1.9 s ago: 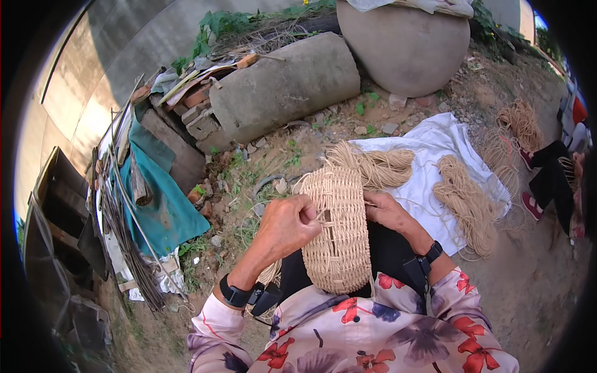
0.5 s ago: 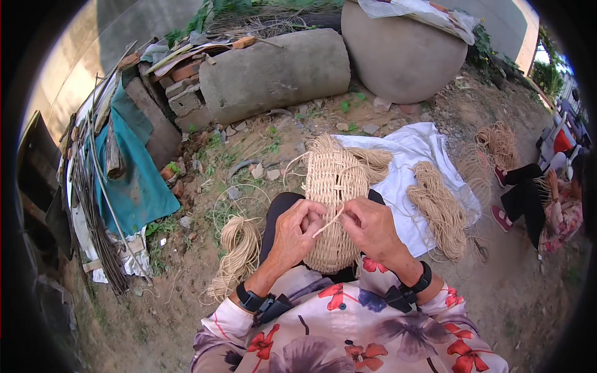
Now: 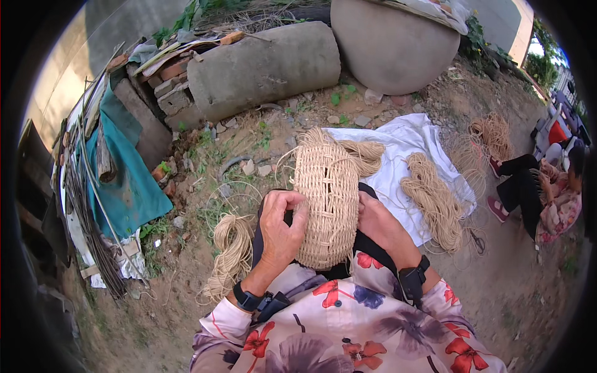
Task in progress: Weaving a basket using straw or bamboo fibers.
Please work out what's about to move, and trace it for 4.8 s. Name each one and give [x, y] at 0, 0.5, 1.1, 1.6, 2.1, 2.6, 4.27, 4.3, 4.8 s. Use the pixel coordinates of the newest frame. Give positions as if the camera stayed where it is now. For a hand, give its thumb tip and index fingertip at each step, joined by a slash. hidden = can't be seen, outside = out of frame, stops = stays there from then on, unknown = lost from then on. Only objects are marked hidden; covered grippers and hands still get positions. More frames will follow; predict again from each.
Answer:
woven straw basket: [326, 205] [324, 204] [322, 207] [319, 205] [321, 198] [322, 217] [342, 211] [341, 211] [338, 207]
left hand: [303, 209]/[299, 200] [308, 213]/[307, 209] [322, 208]/[314, 208] [217, 192]/[219, 190] [306, 220]/[296, 213] [302, 197]/[298, 195] [306, 220]/[307, 204] [304, 220]/[307, 205] [300, 221]/[300, 213]
right hand: [362, 195]/[348, 197] [357, 187]/[332, 184] [351, 184]/[327, 181] [339, 206]/[320, 198] [334, 192]/[313, 185] [331, 187]/[310, 179] [396, 205]/[375, 190] [396, 205]/[375, 190] [386, 201]/[364, 186]

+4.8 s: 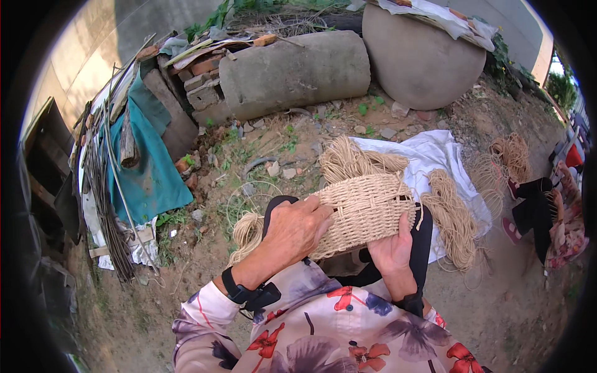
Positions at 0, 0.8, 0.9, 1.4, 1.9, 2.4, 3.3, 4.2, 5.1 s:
left hand: [324, 224]/[324, 216] [302, 216]/[298, 217] [308, 218]/[306, 215] [261, 195]/[256, 190] [296, 220]/[284, 210] [310, 223]/[305, 223] [317, 215]/[311, 216] [318, 213]/[320, 206] [190, 150]/[179, 125]
right hand: [407, 212]/[387, 197] [405, 211]/[384, 197] [405, 211]/[384, 197] [404, 208]/[385, 193] [358, 223]/[341, 207] [364, 212]/[347, 205] [343, 241]/[339, 228] [364, 211]/[347, 203] [326, 239]/[322, 228]

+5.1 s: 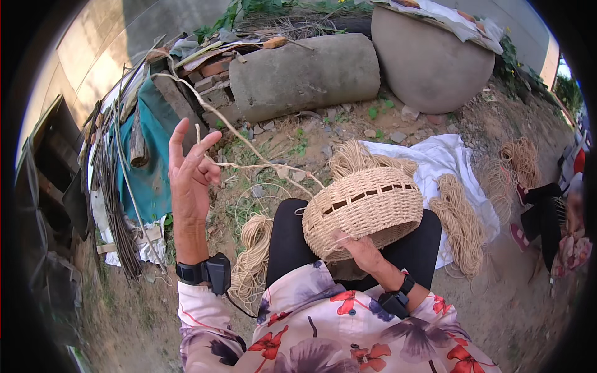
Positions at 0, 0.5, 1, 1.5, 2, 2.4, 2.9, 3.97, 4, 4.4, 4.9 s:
woven straw basket: [362, 214] [357, 226] [365, 229] [369, 228] [365, 224] [356, 225] [360, 224] [358, 219] [358, 218] [356, 228] [360, 226]
left hand: [199, 147]/[189, 122] [318, 206]/[315, 200] [331, 233]/[332, 230] [339, 231]/[336, 229] [327, 217]/[323, 216] [362, 212]/[365, 204] [236, 160]/[254, 147] [313, 236]/[312, 229] [313, 235]/[312, 229] [328, 230]/[322, 230] [330, 240]/[315, 236]
right hand: [334, 240]/[330, 230] [389, 223]/[372, 208] [398, 231]/[380, 216] [401, 236]/[382, 219] [405, 226]/[385, 212] [409, 223]/[389, 209] [413, 223]/[396, 208] [374, 219]/[355, 214] [376, 216]/[355, 212] [395, 217]/[367, 211] [406, 210]/[382, 203]

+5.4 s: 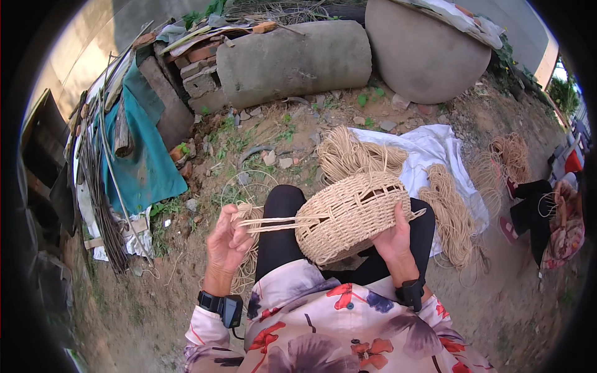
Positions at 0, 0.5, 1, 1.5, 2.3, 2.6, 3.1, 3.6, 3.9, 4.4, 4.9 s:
left hand: [223, 218]/[234, 210] [212, 231]/[207, 236] [303, 230]/[300, 230] [313, 225]/[307, 223] [315, 221]/[313, 214] [308, 201]/[302, 191] [190, 185]/[176, 172] [297, 207]/[301, 203] [319, 222]/[319, 216] [320, 215]/[317, 214] [321, 222]/[321, 214]
right hand: [402, 201]/[378, 192] [349, 236]/[343, 226] [353, 217]/[340, 213] [351, 231]/[340, 225] [342, 219]/[332, 214] [342, 228]/[333, 221] [342, 256]/[327, 245] unknown

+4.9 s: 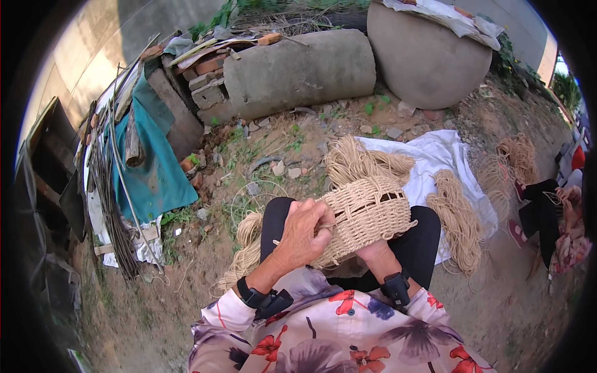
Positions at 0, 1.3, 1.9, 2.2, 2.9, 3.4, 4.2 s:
woven straw basket: [356, 221] [351, 220] [351, 221] [345, 223] [361, 232] [366, 229] [375, 224]
left hand: [324, 229]/[324, 221] [302, 240]/[301, 231] [254, 224]/[246, 219] [302, 245]/[294, 234] [321, 262]/[322, 253] [311, 228]/[310, 228] [349, 253]/[337, 240]
right hand: [378, 204]/[355, 197] [355, 215]/[334, 217] [362, 210]/[345, 201] [387, 201]/[362, 193] [388, 210]/[375, 198] unknown

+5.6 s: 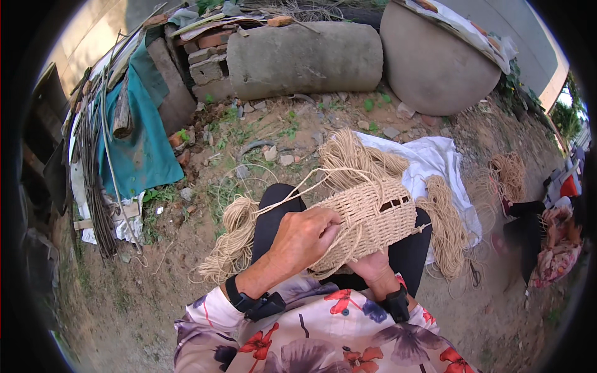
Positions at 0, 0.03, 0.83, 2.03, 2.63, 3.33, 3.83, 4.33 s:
left hand: [335, 226]/[334, 222] [334, 227]/[333, 222] [334, 227]/[333, 223] [322, 224]/[312, 223] [330, 220]/[318, 216] [331, 218]/[323, 213] [305, 215]/[312, 201] [309, 192]/[302, 181]
right hand: [382, 222]/[349, 213] [383, 222]/[349, 213] [376, 219]/[346, 212] [366, 221]/[339, 215] [360, 222]/[340, 218] [361, 221]/[343, 217] [359, 222]/[343, 219] [354, 221]/[339, 219]

